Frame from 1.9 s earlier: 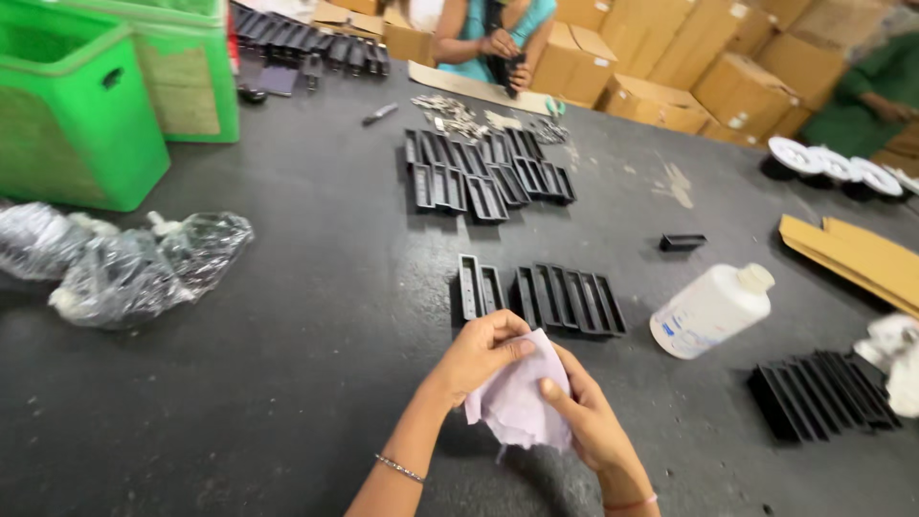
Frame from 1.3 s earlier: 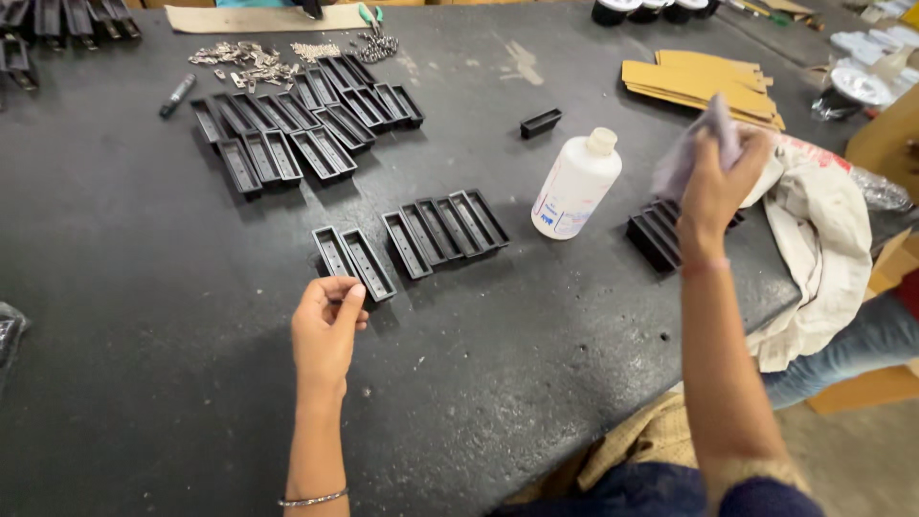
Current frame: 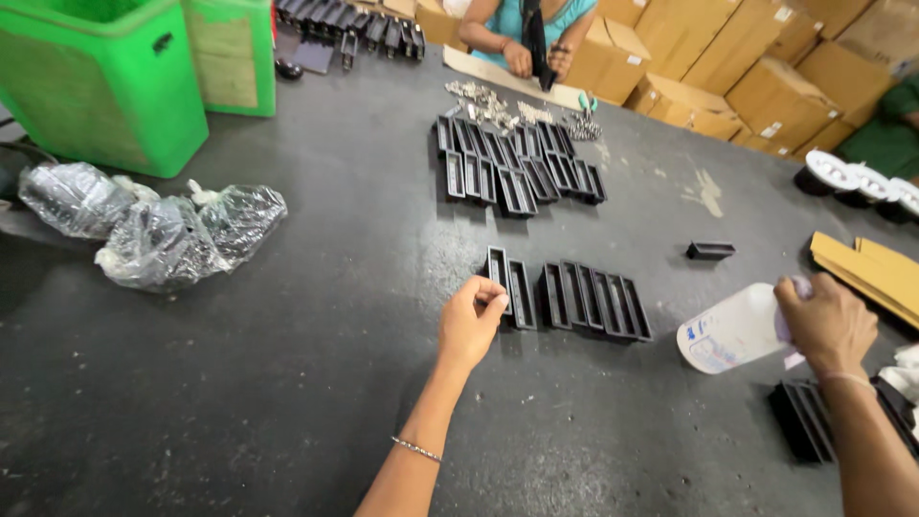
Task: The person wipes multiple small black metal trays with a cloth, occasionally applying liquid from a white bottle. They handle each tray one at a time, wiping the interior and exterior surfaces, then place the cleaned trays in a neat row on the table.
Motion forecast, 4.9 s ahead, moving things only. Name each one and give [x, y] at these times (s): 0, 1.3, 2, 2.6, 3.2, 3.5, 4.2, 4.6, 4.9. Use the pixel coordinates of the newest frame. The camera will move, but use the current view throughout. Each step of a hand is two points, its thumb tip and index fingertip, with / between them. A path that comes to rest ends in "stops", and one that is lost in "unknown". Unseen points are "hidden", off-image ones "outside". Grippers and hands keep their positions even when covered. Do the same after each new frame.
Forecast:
small lilac cloth: [793, 313] [821, 332] [647, 328] [584, 330] [567, 351] [564, 356] [563, 319] [525, 333] [483, 399]
white plastic bottle: [735, 329] [752, 336] [824, 333] stops
black rectangular tray: [497, 276] [497, 276] [499, 285] [464, 280] [517, 373] [511, 383] [496, 356] [492, 366] [456, 325]
left hand: [502, 298]/[498, 295] [413, 265]/[463, 259] [498, 333]/[496, 308] [452, 288]/[434, 278] [531, 332]/[540, 324] [529, 339]/[540, 332] [497, 315]/[509, 315] [494, 317]/[503, 310] [454, 284]/[465, 275]
right hand: [782, 283]/[807, 302] [831, 298]/[847, 305] [689, 304]/[655, 307] [637, 316]/[595, 303] [590, 324]/[568, 314] [589, 322]/[556, 314] [566, 340]/[571, 308] [531, 360]/[526, 331] [511, 403]/[490, 397]

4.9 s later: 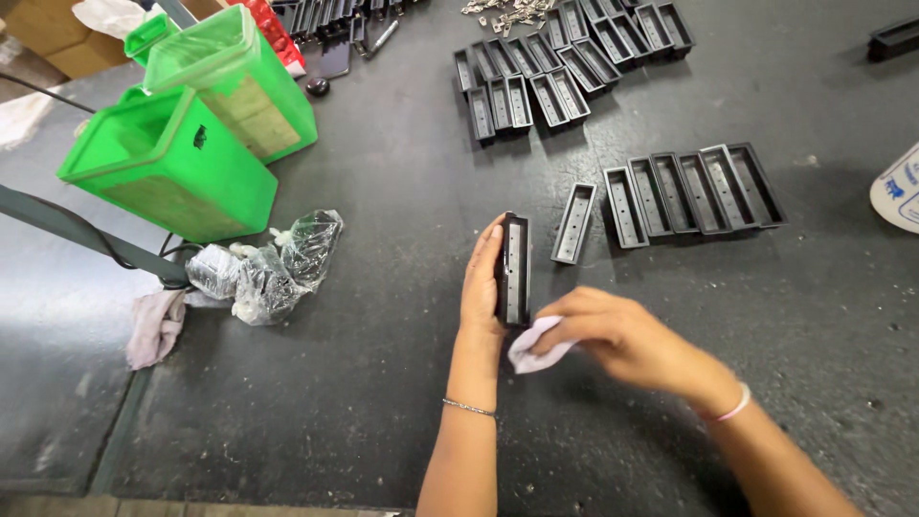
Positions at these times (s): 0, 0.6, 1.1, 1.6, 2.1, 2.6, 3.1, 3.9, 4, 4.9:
small lilac cloth: [538, 345] [559, 268] [584, 284] [611, 263] [541, 310] [600, 277] [549, 304] [570, 315] [600, 282] [568, 252]
black rectangular tray: [513, 270] [545, 286] [512, 271] [564, 288] [532, 270] [515, 272] [517, 269] [486, 260] [500, 259] [545, 252]
left hand: [498, 229]/[510, 214] [528, 239]/[545, 227] [488, 226]/[504, 210] [558, 247]/[562, 237] [520, 234]/[525, 227] [493, 228]/[509, 218] [489, 231]/[503, 223] [447, 235]/[452, 224] [458, 230]/[475, 227] [527, 229]/[533, 205]
right hand: [576, 340]/[541, 342] [594, 292]/[559, 269] [594, 287]/[573, 258] [617, 246]/[612, 217] [576, 321]/[540, 311] [610, 283]/[579, 255] [570, 314]/[534, 289] [571, 293]/[553, 270] [601, 262]/[585, 242] [570, 245]/[564, 206]

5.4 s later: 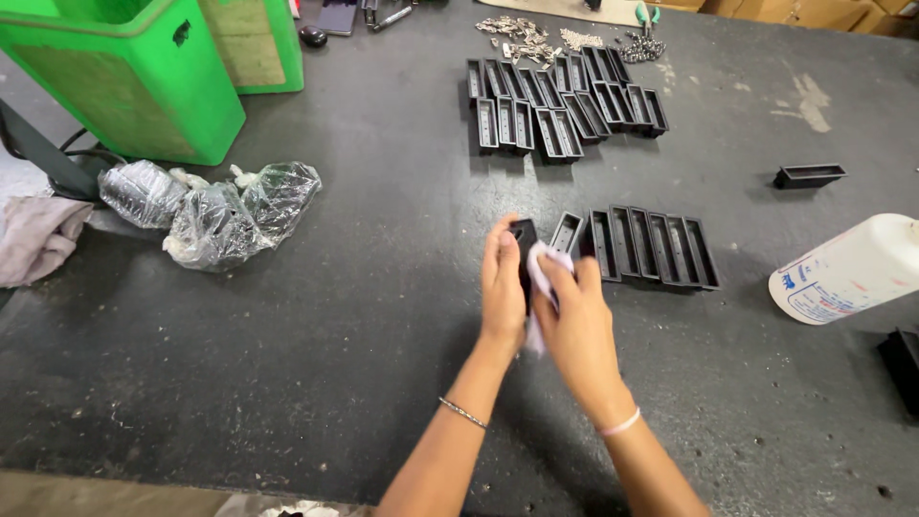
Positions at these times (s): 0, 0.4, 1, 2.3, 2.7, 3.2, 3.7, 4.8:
small lilac cloth: [544, 287] [579, 378] [551, 347] [573, 251] [510, 287] [577, 268] [523, 304] hidden
black rectangular tray: [524, 266] [510, 256] [517, 277] [526, 280] [506, 271] [514, 277] [503, 273] hidden
left hand: [505, 238]/[521, 220] [463, 227]/[485, 207] [477, 236]/[497, 236] [520, 252]/[541, 224] [501, 249]/[524, 220] [510, 246]/[532, 220] [504, 248]/[528, 215] [527, 231]/[555, 211]
right hand: [539, 293]/[542, 260] [581, 374]/[577, 339] [557, 318]/[543, 302] [580, 263]/[573, 222] [520, 318]/[507, 278] [579, 266]/[574, 226] [525, 318]/[516, 272] unknown

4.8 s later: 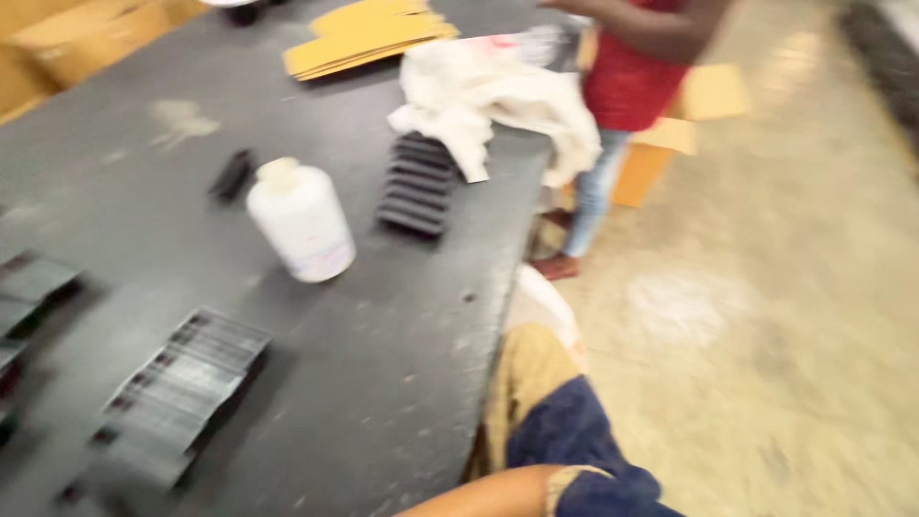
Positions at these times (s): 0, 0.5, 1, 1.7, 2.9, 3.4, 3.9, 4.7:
small lilac cloth: hidden hidden outside [146, 504] outside outside outside outside

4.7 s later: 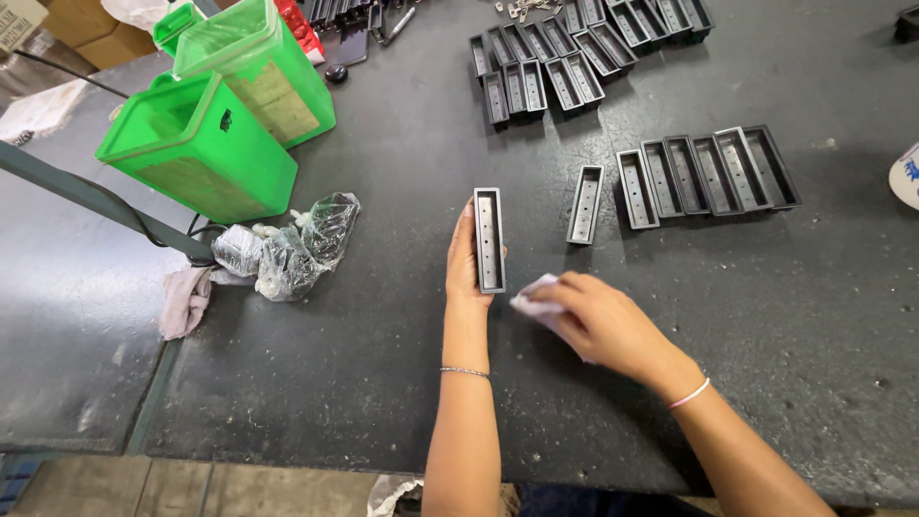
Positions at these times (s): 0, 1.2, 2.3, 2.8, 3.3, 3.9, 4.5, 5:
small lilac cloth: [538, 300] [594, 282] [618, 264] [572, 312] [576, 309] [576, 302] [656, 358] outside
black rectangular tray: [488, 240] [556, 256] [556, 256] [534, 241] [534, 242] [528, 242] [643, 267] outside
left hand: [467, 209]/[482, 199] [540, 217]/[556, 207] [540, 222]/[558, 215] [513, 214]/[528, 205] [515, 212]/[531, 203] [510, 219]/[525, 210] [597, 245]/[597, 228] [616, 265]/[610, 235]
right hand: [545, 321]/[532, 298] [571, 281]/[582, 262] [610, 253]/[614, 243] [562, 284]/[561, 285] [558, 288]/[566, 282] [566, 281]/[571, 275] [669, 315]/[656, 318] outside

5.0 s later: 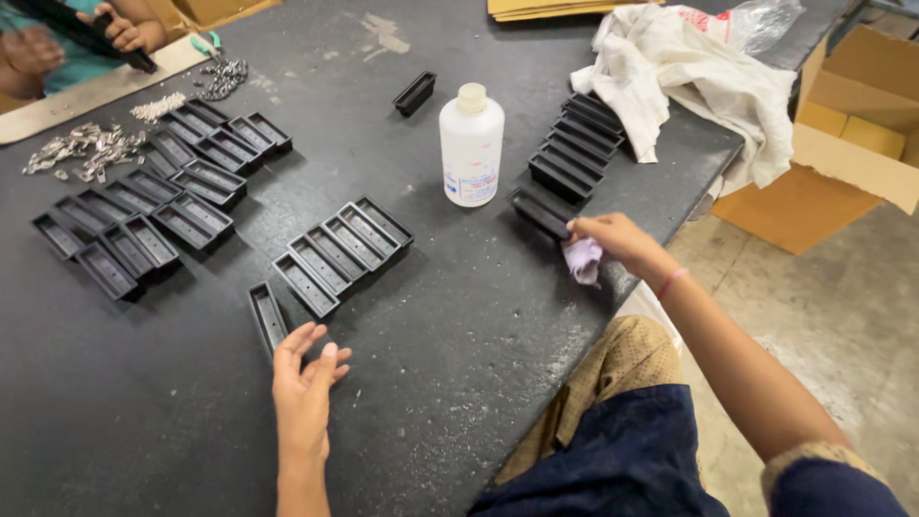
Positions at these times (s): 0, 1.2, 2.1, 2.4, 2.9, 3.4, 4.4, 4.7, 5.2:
small lilac cloth: [582, 258] [447, 353] [387, 375] [380, 377] [376, 383] [376, 381] [381, 382] [385, 381] [392, 372]
black rectangular tray: [543, 215] [546, 191] [526, 174] stops
large off-white cloth: [689, 79] [689, 79] [689, 79] [689, 79] [711, 66] [705, 84] stops
left hand: [331, 350]/[313, 328] [403, 347]/[396, 322] [373, 362]/[360, 346] [364, 368]/[350, 352] [361, 373]/[345, 361] [361, 374]/[345, 364] [368, 376]/[349, 371] [370, 376]/[352, 369] [377, 363]/[361, 353]
right hand: [568, 225]/[566, 239] [455, 337]/[451, 325] [523, 192]/[550, 142] [559, 129]/[590, 105] [748, 62]/[764, 66] [650, 92]/[644, 90] [605, 92]/[616, 91] [604, 107]/[619, 104] [580, 143]/[597, 109]

